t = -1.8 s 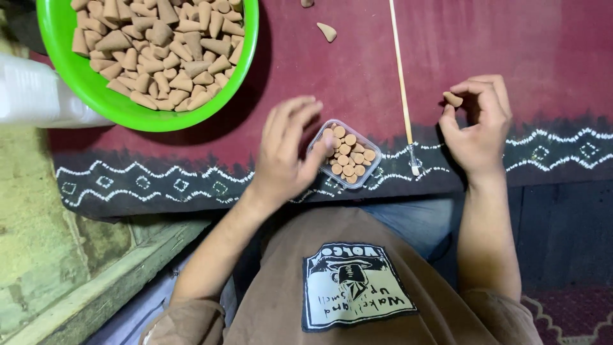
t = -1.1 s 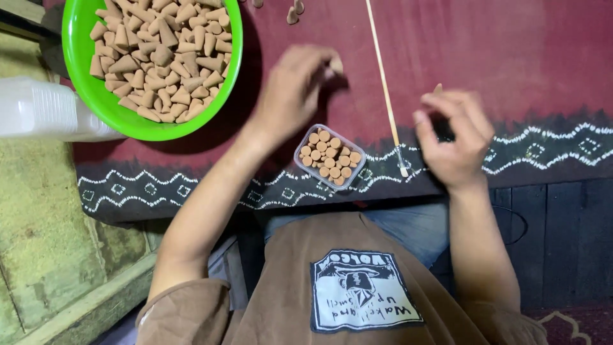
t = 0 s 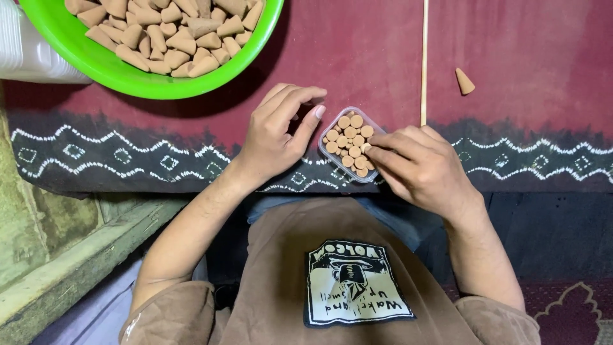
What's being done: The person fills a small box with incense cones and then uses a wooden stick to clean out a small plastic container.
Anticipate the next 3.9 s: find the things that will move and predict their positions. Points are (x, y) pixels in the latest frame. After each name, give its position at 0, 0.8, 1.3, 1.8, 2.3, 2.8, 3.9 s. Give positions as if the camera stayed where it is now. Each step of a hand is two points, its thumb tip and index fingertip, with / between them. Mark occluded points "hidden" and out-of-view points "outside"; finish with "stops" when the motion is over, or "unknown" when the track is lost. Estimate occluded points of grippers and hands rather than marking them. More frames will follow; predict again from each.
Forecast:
slim tan incense cone: hidden hidden (395, 98) (379, 128) (362, 125) (361, 127) hidden
slim tan incense cone: hidden hidden hidden (351, 109) (322, 88) (339, 101) (413, 132)
right hand: (373, 154)/(372, 153) (428, 143)/(423, 139) (409, 114)/(418, 94) (384, 130)/(391, 127) (363, 130)/(362, 131) (386, 134)/(378, 133) (422, 136)/(432, 130)

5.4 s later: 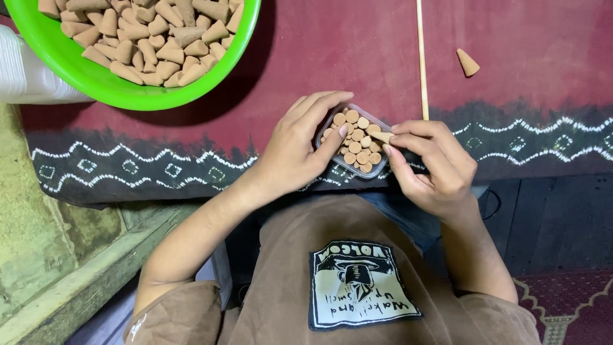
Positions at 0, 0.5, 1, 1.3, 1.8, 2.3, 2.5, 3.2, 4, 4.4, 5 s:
thick brown incense cone: (467, 63) (467, 63) (467, 63) (467, 63) (467, 63) (467, 63) (467, 63) (472, 60) outside outside hidden
slim tan incense cone: (382, 137) (367, 141) (372, 136) (413, 104) outside outside outside outside stops
left hand: (343, 127)/(352, 96) (332, 145)/(330, 120) (333, 133)/(332, 125) (288, 116)/(285, 103) (262, 116)/(258, 99) (261, 116)/(257, 98) (261, 115)/(257, 98) (265, 112)/(261, 97) (273, 114)/(269, 101) stops
right hand: (385, 140)/(388, 137) (372, 143)/(370, 140) (381, 146)/(379, 144) (416, 101)/(418, 106) outside outside outside (488, 43)/(492, 27) outside outside outside

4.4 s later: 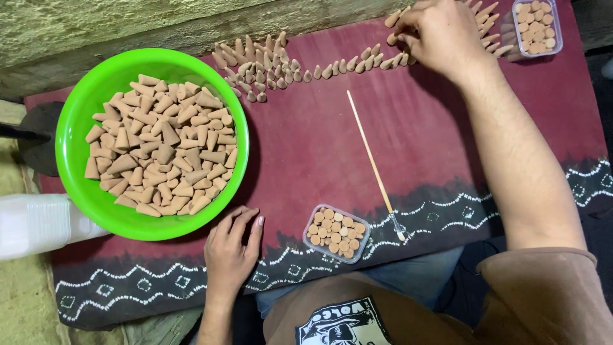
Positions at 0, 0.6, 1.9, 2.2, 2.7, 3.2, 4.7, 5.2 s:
small clear box of incense cones: (336, 234) (336, 234) (336, 234) (336, 234) (336, 234) (336, 234) (348, 213) (419, 156)
left hand: (259, 222)/(256, 211) (259, 222)/(255, 211) (260, 223)/(255, 211) (259, 222)/(255, 211) (257, 224)/(253, 215) (255, 230)/(251, 220) (355, 244)/(347, 195) (413, 185)/(400, 122)
right hand: (399, 40)/(398, 29) (421, 40)/(412, 38) (426, 40)/(408, 41) (413, 45)/(405, 31) (374, 157)/(369, 146) (365, 156)/(375, 152) (376, 172)/(370, 165) (432, 187)/(439, 150)

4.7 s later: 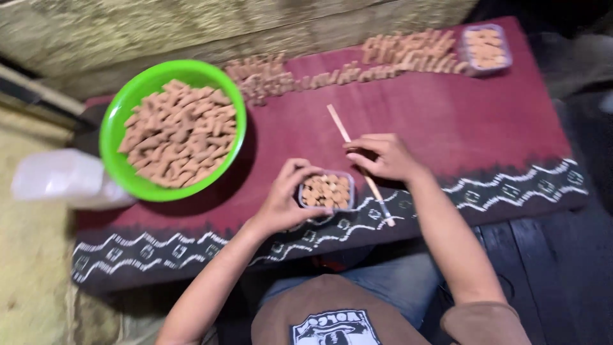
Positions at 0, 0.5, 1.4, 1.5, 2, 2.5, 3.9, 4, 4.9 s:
small clear box of incense cones: (327, 192) (383, 140) (525, 45) (524, 45) (520, 44) (520, 44) hidden hidden hidden
long wooden stick with brush tip: (362, 168) (362, 168) (362, 168) (362, 168) (361, 173) (350, 184) (351, 98) stops
left hand: (329, 215)/(322, 170) (377, 161)/(362, 108) (377, 155)/(378, 145) (376, 154)/(379, 146) (355, 167)/(366, 161) (344, 182)/(347, 181) (199, 104)/(187, 98) (190, 108)/(176, 99) (78, 162)/(20, 144)
right hand: (348, 154)/(343, 148) (391, 161)/(392, 128) (513, 63)/(536, 43) (505, 62)/(531, 43) (502, 77)/(545, 37) (374, 193)/(364, 175) (313, 137)/(314, 137) stops

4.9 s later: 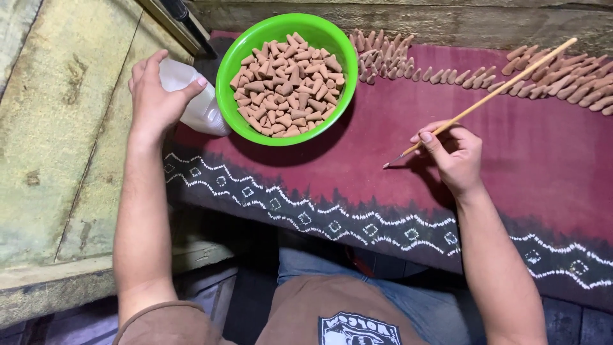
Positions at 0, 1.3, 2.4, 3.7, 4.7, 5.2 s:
long wooden stick with brush tip: (481, 103) (476, 103) (484, 108) (467, 172) (457, 173) (479, 180)
empty clear plastic container: (174, 81) (163, 68) (406, 138) (383, 125) (386, 130) (384, 124)
left hand: (202, 82)/(165, 52) (185, 63)/(158, 49) (405, 154)/(396, 89) (359, 100)/(401, 93) (367, 112)/(401, 102) (365, 105)/(396, 98)
right hand: (422, 133)/(422, 132) (419, 137)/(418, 135) (430, 144)/(429, 135) (423, 141)/(421, 144) (404, 154)/(406, 162) (436, 134)/(433, 152)

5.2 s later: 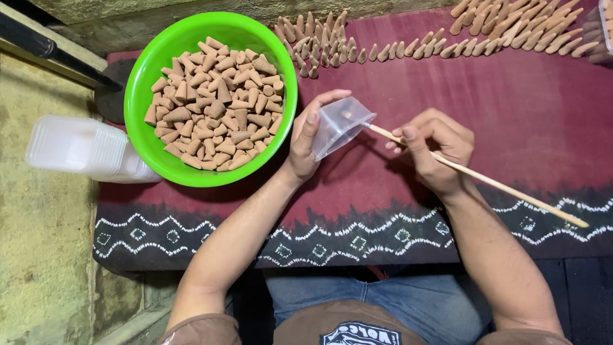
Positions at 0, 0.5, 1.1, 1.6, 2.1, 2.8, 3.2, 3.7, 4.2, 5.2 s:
long wooden stick with brush tip: (464, 171) (479, 162) (472, 167) (479, 163) (465, 165) (448, 181) (460, 172) (455, 170) (466, 179) (465, 176)
empty clear plastic container: (341, 127) (346, 137) (348, 138) (347, 140) (347, 141) (346, 141) (348, 144) (347, 143) (342, 139) (339, 141)
left hand: (314, 113)/(347, 93) (322, 117)/(364, 105) (325, 117)/(368, 108) (324, 120)/(366, 111) (327, 122)/(367, 116) (330, 125)/(364, 114) (333, 125)/(366, 116) (332, 126)/(364, 116) (320, 114)/(360, 107) (313, 116)/(358, 113)
right hand: (404, 126)/(404, 146) (406, 131)/(398, 157) (402, 133)/(396, 153) (409, 133)/(395, 153) (412, 143)/(406, 150) (385, 171)/(374, 162) (411, 155)/(396, 161) (400, 159)/(389, 164) (386, 151)/(385, 168) (397, 137)/(389, 154)

